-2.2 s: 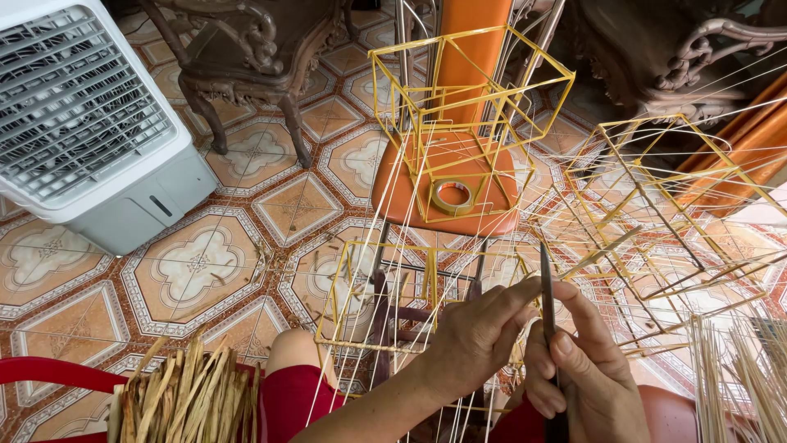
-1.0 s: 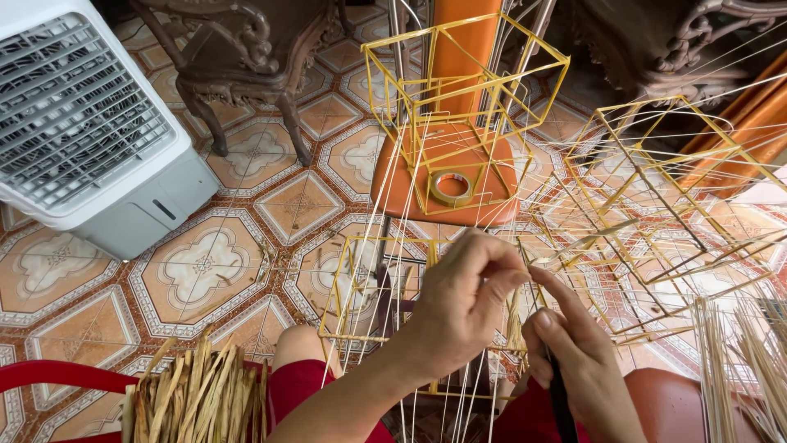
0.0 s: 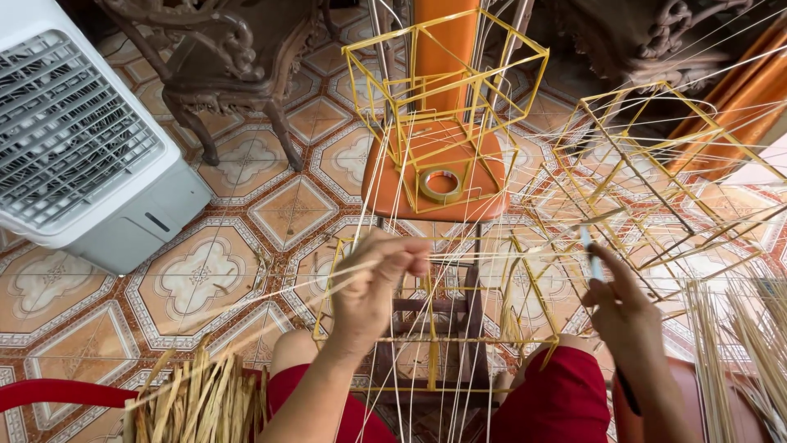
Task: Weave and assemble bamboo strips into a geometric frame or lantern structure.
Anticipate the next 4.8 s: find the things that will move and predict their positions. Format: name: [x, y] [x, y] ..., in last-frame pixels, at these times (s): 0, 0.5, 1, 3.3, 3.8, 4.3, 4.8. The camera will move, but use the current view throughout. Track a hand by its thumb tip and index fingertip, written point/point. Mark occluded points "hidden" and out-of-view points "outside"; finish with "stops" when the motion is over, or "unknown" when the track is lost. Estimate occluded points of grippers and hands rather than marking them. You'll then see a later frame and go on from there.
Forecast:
yellow wire frame with bamboo ribs: [430, 295] [430, 295] [430, 295] [423, 280] stops
flat dried fibre strip: hidden hidden hidden [516, 274] [504, 273] [509, 257] [504, 279]
thin bamboo stick: [449, 256] [368, 220] [476, 249] hidden [510, 328] [510, 340] [504, 338]
left hand: [405, 259]/[424, 255] [339, 211]/[349, 194] [453, 235]/[467, 224] [506, 316]/[494, 321] [501, 315]/[498, 317] [510, 316]/[502, 321] [498, 317]/[496, 319]

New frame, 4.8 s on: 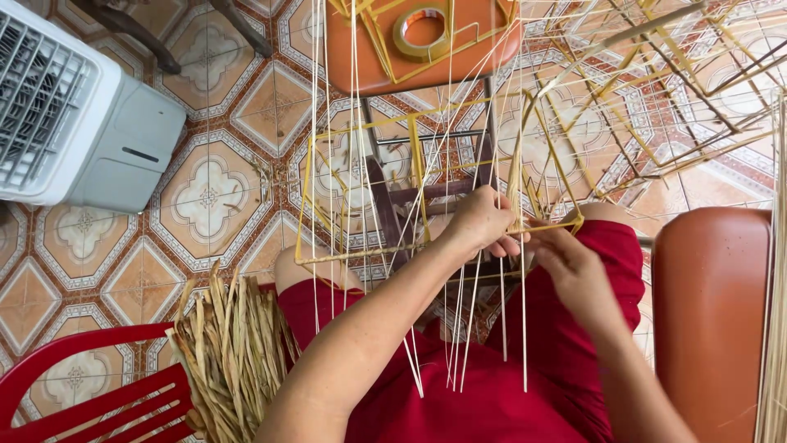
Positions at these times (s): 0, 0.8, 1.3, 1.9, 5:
flat dried fibre strip: [516, 166] [569, 252] [584, 130] [541, 239] [538, 143]
left hand: [512, 212]/[511, 214] [519, 226]/[518, 219] [523, 216]/[519, 218] [521, 209]/[522, 223] [533, 221]/[526, 228]
right hand: [543, 245]/[533, 233] [574, 238]/[571, 259] [575, 238]/[557, 230] [546, 256]/[552, 244] outside

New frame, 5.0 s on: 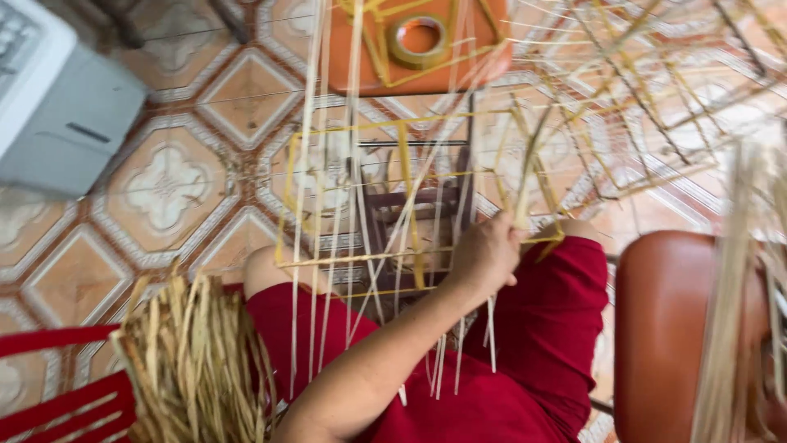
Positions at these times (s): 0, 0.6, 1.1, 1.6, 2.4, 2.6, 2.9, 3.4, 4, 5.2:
flat dried fibre strip: [531, 154] [535, 130] [530, 131] [526, 139] [519, 151] [522, 147] [524, 149] [524, 143] [572, 247] [571, 252]
thin bamboo stick: hidden [752, 335] hidden hidden [528, 227] [530, 228] [526, 237] [508, 255] hidden hidden
left hand: [523, 229]/[516, 236] [520, 225]/[515, 232] [517, 221]/[514, 225] [519, 216]/[516, 220] [518, 212]/[522, 214] [520, 213]/[521, 215] [520, 213]/[512, 211] [518, 223]/[523, 229] [527, 236]/[528, 222] [510, 207]/[514, 206]
right hand: [770, 387]/[769, 390] [750, 375]/[753, 375] unknown

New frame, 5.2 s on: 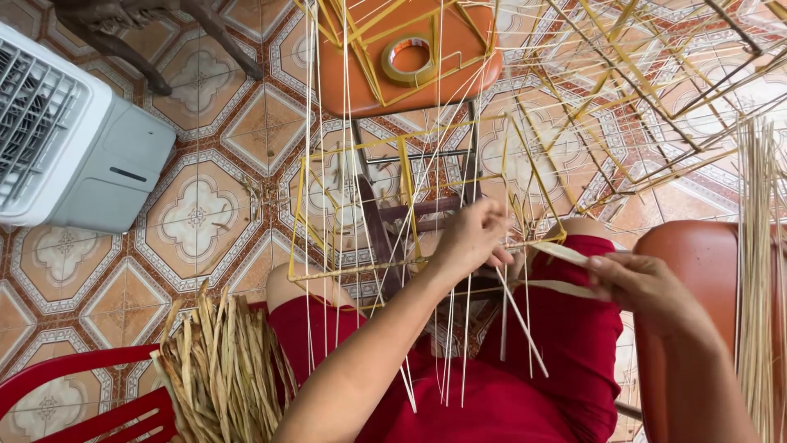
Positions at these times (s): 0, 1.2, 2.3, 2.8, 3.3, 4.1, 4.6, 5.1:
flat dried fibre strip: [575, 258] [531, 170] [532, 177] [532, 184] [531, 179] [528, 177] [531, 180] [526, 168]
thin bamboo stick: hidden [769, 318] outside outside outside [769, 314] [684, 284] [596, 254]
left hand: [506, 218]/[511, 216] [534, 228]/[527, 238] [535, 229]/[528, 238] [535, 229]/[529, 235] [532, 226]/[527, 232] [530, 223]/[525, 230] [534, 221]/[527, 228] [529, 215]/[529, 217]
right hand: [599, 260]/[590, 277] [776, 368]/[784, 366] outside unknown

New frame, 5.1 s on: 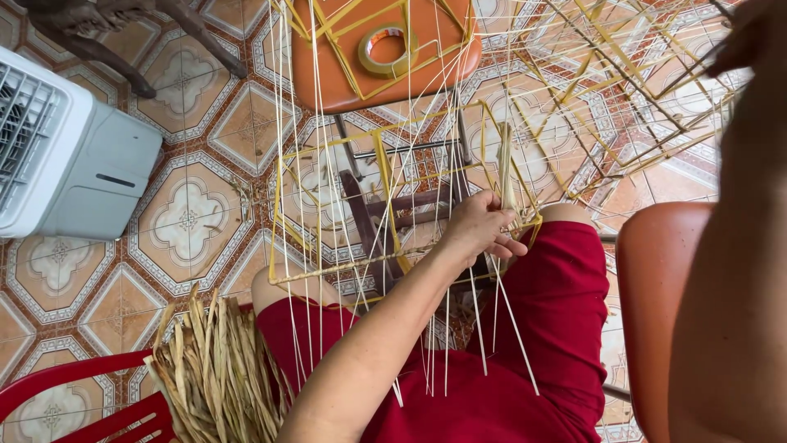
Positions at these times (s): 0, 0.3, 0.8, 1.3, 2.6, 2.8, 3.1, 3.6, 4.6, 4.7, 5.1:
flat dried fibre strip: [505, 162] [506, 164] [507, 166] [505, 164] [538, 249] [537, 248] [606, 248] [525, 153] [556, 253] [573, 256] [616, 257]
thin bamboo stick: [579, 245] [525, 228] [522, 226] [524, 244] [524, 257] [521, 258] [521, 255] hidden hidden hidden hidden
left hand: [511, 209]/[511, 211] [511, 211]/[511, 210] [513, 216]/[508, 216] [506, 218]/[514, 213] [523, 243]/[521, 229] [525, 246]/[523, 227] [524, 242]/[523, 222] [526, 236]/[521, 231] [500, 197]/[511, 200] [480, 179]/[491, 177] [540, 230]/[535, 211]

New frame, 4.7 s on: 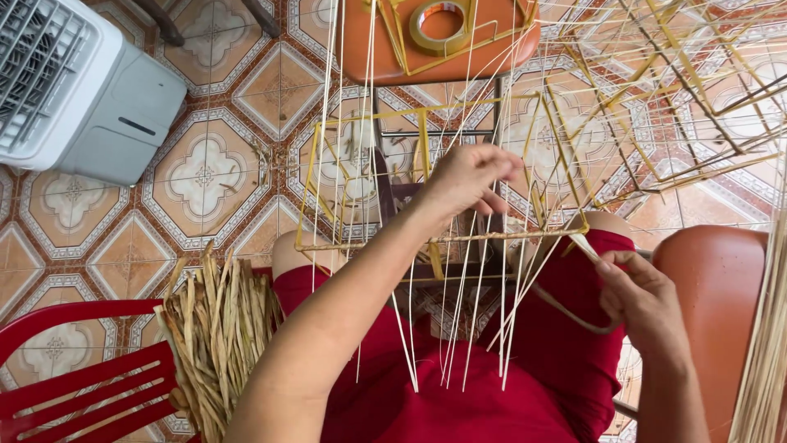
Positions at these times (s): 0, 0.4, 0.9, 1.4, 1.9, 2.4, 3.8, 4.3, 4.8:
yellow wire frame with bamboo ribs: [428, 175] [415, 186] [418, 188] [426, 186] [417, 185] [420, 184] [418, 186] [417, 193] [416, 186]
flat dried fibre strip: [595, 261] [640, 266] [614, 242] [557, 173] [572, 247] [624, 222] [608, 211] [645, 246] [585, 268]
left hand: [513, 171]/[523, 170] [567, 230]/[563, 211] [567, 238]/[566, 216] [568, 236]/[564, 236] [560, 220]/[548, 220] [567, 226]/[556, 210] [561, 191]/[553, 178] [580, 223]/[583, 226] [585, 222]/[581, 219]
right hand: [603, 265]/[599, 268] [666, 273]/[638, 277] [597, 177]/[573, 178] [586, 272]/[585, 256] [579, 257]/[585, 257] [646, 208]/[635, 219] [634, 241]/[629, 236] [686, 246]/[682, 241] [596, 303]/[591, 297]

